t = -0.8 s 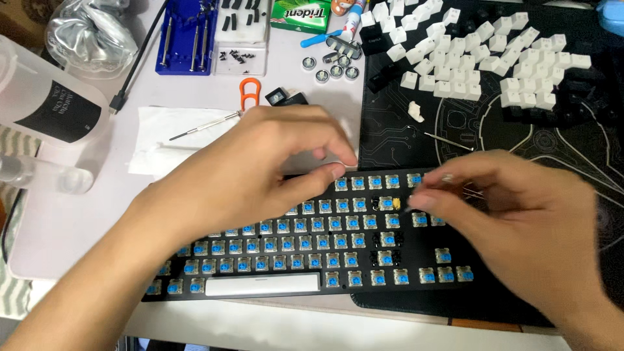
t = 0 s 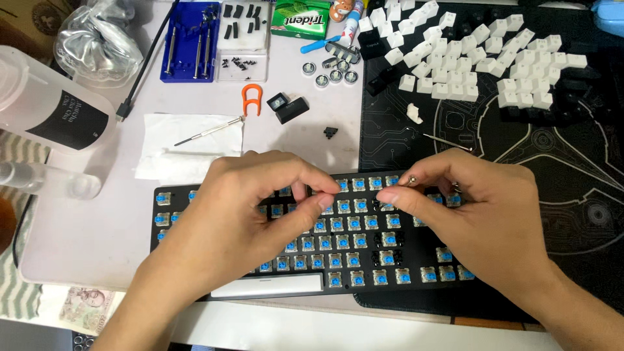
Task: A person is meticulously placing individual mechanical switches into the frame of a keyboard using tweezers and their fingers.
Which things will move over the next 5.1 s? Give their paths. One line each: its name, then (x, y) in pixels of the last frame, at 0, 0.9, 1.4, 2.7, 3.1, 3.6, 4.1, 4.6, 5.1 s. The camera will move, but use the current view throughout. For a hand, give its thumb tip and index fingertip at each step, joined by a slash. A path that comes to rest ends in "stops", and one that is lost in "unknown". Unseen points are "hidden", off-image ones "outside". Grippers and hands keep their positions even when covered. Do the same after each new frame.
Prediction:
small silver precision screwdriver: (410, 181) (390, 184) (370, 189) (368, 194) (369, 194) (367, 197) stops
gold metal tweezers: hidden hidden hidden (491, 199) (493, 199) (450, 197) (407, 196) stops
left hand: (325, 202)/(336, 198) (385, 201)/(386, 189) (380, 202)/(381, 195) (373, 205)/(378, 206) (371, 206)/(381, 199) (372, 209)/(383, 199) (375, 209)/(382, 202) (378, 215)/(379, 207) (374, 211)/(382, 202)
right hand: (387, 192)/(407, 189) (388, 199)/(391, 190) (481, 184)/(475, 167) (484, 208)/(486, 183) (482, 203)/(486, 184) (480, 187)/(443, 192) (438, 179)/(420, 197) (422, 184)/(409, 188) (426, 187)/(410, 188)

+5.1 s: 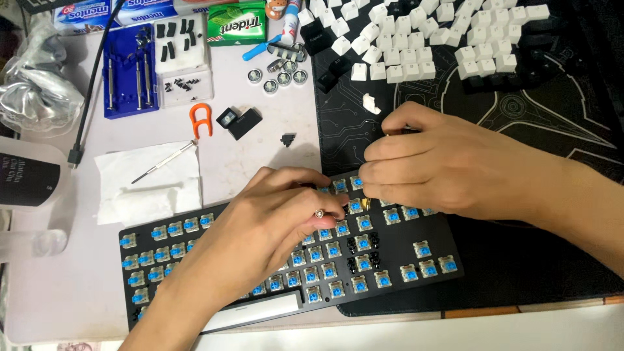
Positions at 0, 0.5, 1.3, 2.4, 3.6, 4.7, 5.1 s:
small silver precision screwdriver: (321, 214) (322, 220) (335, 201) (330, 193) (322, 190) hidden hidden
gold metal tweezers: (368, 199) (369, 201) (371, 199) (373, 200) (400, 175) (509, 169) (487, 155)
left hand: (329, 225)/(338, 212) (328, 228)/(334, 220) (328, 210)/(323, 216) (339, 205)/(319, 206) (332, 211)/(310, 210) (325, 262)/(314, 251) (336, 254)/(332, 235)
right hand: (383, 188)/(371, 189) (383, 188)/(371, 185) (387, 190)/(371, 185) (385, 176)/(375, 186) (413, 176)/(390, 164) (472, 198)/(467, 170) (442, 249)/(426, 214)

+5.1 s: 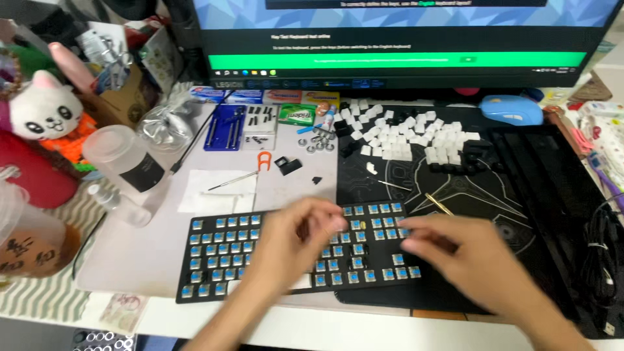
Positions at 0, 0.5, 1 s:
left hand: (344, 226)/(343, 219) (316, 181)/(318, 178) (320, 189)/(319, 190)
right hand: (406, 246)/(398, 226) (431, 238)/(428, 235) (424, 241)/(424, 233)

